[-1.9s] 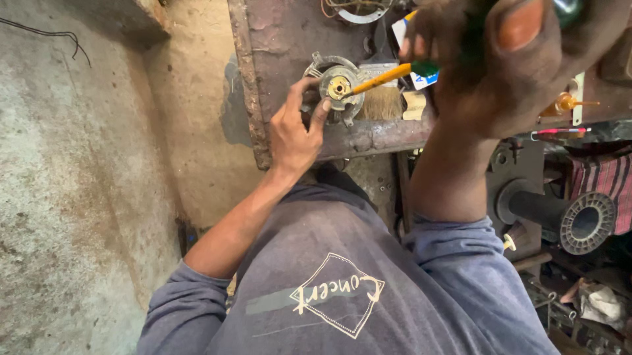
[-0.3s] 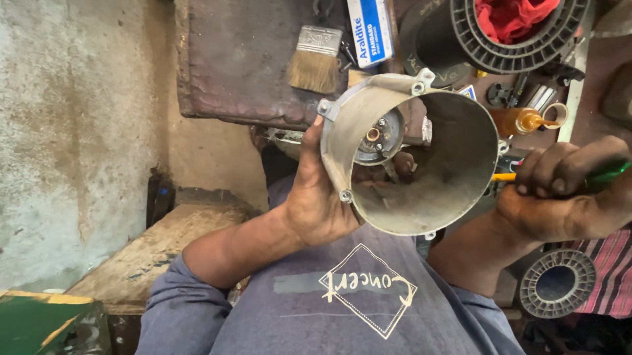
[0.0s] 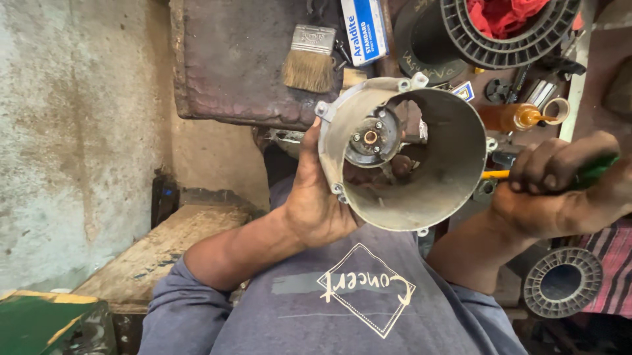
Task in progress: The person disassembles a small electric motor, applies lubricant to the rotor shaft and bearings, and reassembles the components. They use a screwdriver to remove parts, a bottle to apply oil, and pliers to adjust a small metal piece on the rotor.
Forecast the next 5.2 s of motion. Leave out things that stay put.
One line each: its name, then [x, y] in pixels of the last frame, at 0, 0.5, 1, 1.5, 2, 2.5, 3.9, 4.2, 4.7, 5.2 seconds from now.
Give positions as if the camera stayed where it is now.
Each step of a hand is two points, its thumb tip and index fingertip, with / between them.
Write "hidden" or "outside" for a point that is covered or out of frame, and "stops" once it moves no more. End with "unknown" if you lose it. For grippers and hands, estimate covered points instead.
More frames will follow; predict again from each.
grey metal motor housing: [401, 153] [398, 149] [271, 67] [253, 62] [265, 64] [267, 64] [267, 64] [264, 62] [260, 68] [266, 68]
green-handled yellow screwdriver: [509, 175] [502, 170] [475, 155] [403, 98] [274, 42] [265, 48] outside outside outside outside
left hand: [311, 119]/[386, 119] [312, 112]/[391, 109] [293, 101]/[239, 42] [258, 88]/[227, 57] [255, 65]/[274, 77] [259, 67]/[275, 82] [275, 83]/[282, 81] [276, 86]/[283, 83] [280, 88]/[285, 82] [274, 85]/[281, 85]
right hand: outside/[564, 184] [621, 178]/[566, 163] [588, 188]/[570, 153] [526, 126]/[493, 82] [377, 55]/[339, 22] [358, 65]/[333, 30] outside outside outside outside

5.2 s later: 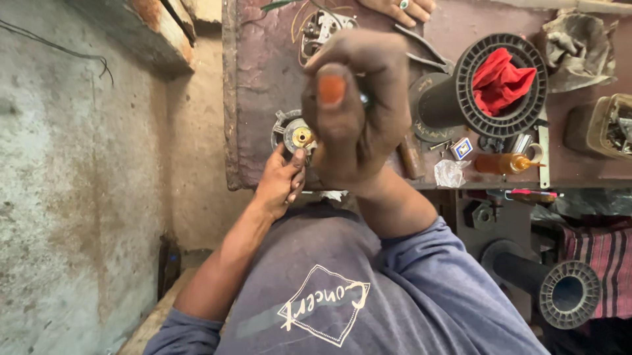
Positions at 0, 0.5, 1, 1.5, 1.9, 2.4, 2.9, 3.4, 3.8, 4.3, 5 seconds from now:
grey metal motor housing: [296, 135] hidden hidden hidden hidden [285, 140] [284, 137] [279, 135] stops
green-handled yellow screwdriver: [361, 99] [322, 87] [284, 91] [273, 95] [245, 99] [293, 112] outside outside [563, 122] [556, 125] [547, 106]
left hand: [302, 148]/[304, 146] [294, 153]/[295, 152] [283, 157]/[284, 172] [283, 158]/[287, 168] [275, 169]/[277, 171] [278, 156]/[279, 150] [275, 153]/[268, 147] [258, 165]/[224, 160] [491, 272]/[482, 189] outside [431, 259]/[434, 232]
right hand: [328, 77]/[319, 58] [306, 99]/[291, 102] [289, 116]/[258, 110] [245, 80]/[229, 70] [228, 103]/[210, 84] [288, 131]/[289, 93] outside/[626, 203] outside [544, 149]/[540, 138] [559, 146]/[546, 135] [564, 188]/[575, 180]

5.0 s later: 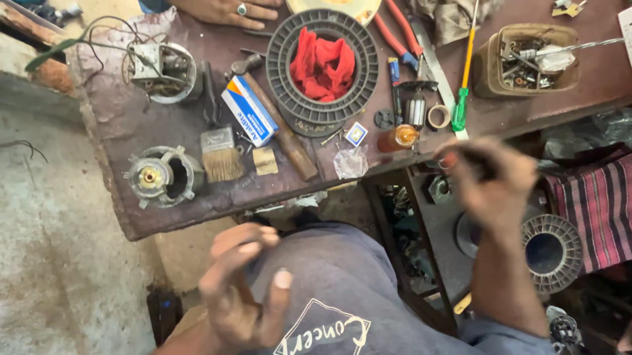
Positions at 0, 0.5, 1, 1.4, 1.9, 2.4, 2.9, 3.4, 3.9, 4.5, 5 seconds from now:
grey metal motor housing: [164, 177] [164, 177] [164, 177] [164, 177] [164, 177] [164, 177] [164, 177] [164, 177] [182, 171] [143, 181] [190, 200]
left hand: [285, 269]/[248, 246] [232, 258]/[229, 256] [223, 275]/[219, 275] [211, 278]/[207, 275] [211, 279]/[205, 270] [234, 251]/[227, 233] [223, 259]/[217, 240] [189, 277]/[192, 252] [210, 201]/[159, 147] [77, 195]/[135, 163] [105, 198]/[174, 167]
right hand: [443, 155]/[448, 144] [350, 230]/[353, 227] [347, 292]/[351, 269] [342, 276]/[339, 261] [340, 273]/[342, 264] [341, 260]/[338, 249] [292, 297]/[280, 281] [275, 260]/[274, 245] [242, 232]/[242, 222] [255, 220]/[255, 207] [277, 236]/[271, 218]

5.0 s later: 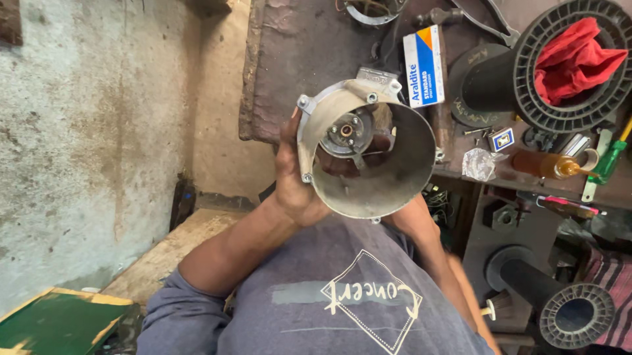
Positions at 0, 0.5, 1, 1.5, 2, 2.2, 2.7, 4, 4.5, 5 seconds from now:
grey metal motor housing: [367, 150] [392, 158] [392, 159] [398, 163] [401, 169] [398, 174] [413, 179] [369, 177] [417, 179] [322, 157]
left hand: [290, 111]/[367, 107] [311, 113]/[390, 107] [318, 114]/[388, 117] [319, 122]/[388, 120] [329, 134]/[374, 127] [331, 139]/[378, 131] [373, 151]/[401, 122] [314, 165]/[351, 144] [338, 153]/[411, 152] [265, 159]/[298, 120]
right hand: [371, 202]/[371, 182] [392, 203]/[393, 190] [586, 220]/[581, 223] [522, 188]/[525, 188] [374, 239]/[399, 181] [376, 232]/[392, 186] [397, 227]/[399, 194] outside [500, 111]/[520, 95] outside

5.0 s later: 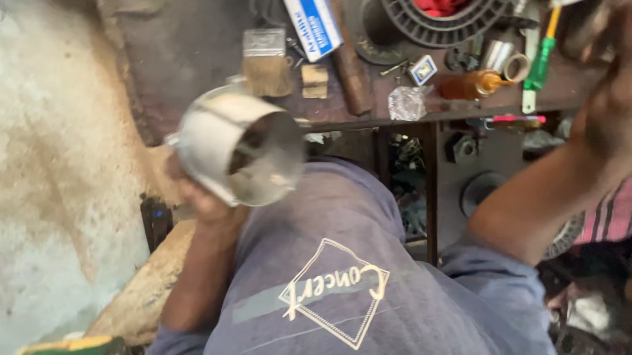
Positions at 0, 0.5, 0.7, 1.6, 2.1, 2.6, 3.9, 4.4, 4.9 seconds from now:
grey metal motor housing: [240, 146] [206, 103] [207, 74] [197, 69] [196, 70] [141, 99] [200, 89] [166, 85] [166, 85]
motor rotor with shaft and disc: [497, 54] [497, 54] [497, 54] outside [366, 176] [264, 170] [310, 150] [369, 151] [375, 168]
left hand: [167, 164]/[203, 113] [221, 125]/[140, 81] [244, 107]/[178, 49] [228, 102]/[166, 35] [230, 99]/[166, 34] [41, 93]/[101, 57] [233, 114]/[171, 64] [256, 151]/[191, 102] [327, 190]/[318, 138]
right hand: [580, 107]/[593, 94] [459, 146]/[465, 143] [535, 85]/[543, 82] [630, 65]/outside [362, 199]/[371, 168] [266, 191]/[269, 146] [343, 145]/[314, 136] [397, 137]/[352, 158] [393, 159]/[349, 181]

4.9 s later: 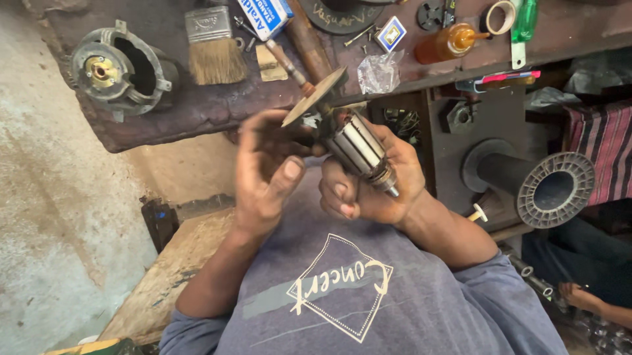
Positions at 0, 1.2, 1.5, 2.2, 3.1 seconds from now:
motor rotor with shaft and disc: [349, 136] [164, 170] [232, 141] [240, 155] [240, 161]
amber oil squeeze bottle: [446, 44] [446, 44] [447, 50] [337, 143] [323, 152]
left hand: [295, 165]/[285, 109] [188, 163]/[177, 153] [259, 143]/[237, 118] [260, 173]/[257, 155] [254, 183]/[252, 162]
right hand: [370, 124]/[323, 153] [438, 87]/[459, 82] [425, 60]/[473, 41] [328, 157]/[344, 111] [314, 162]/[330, 115]

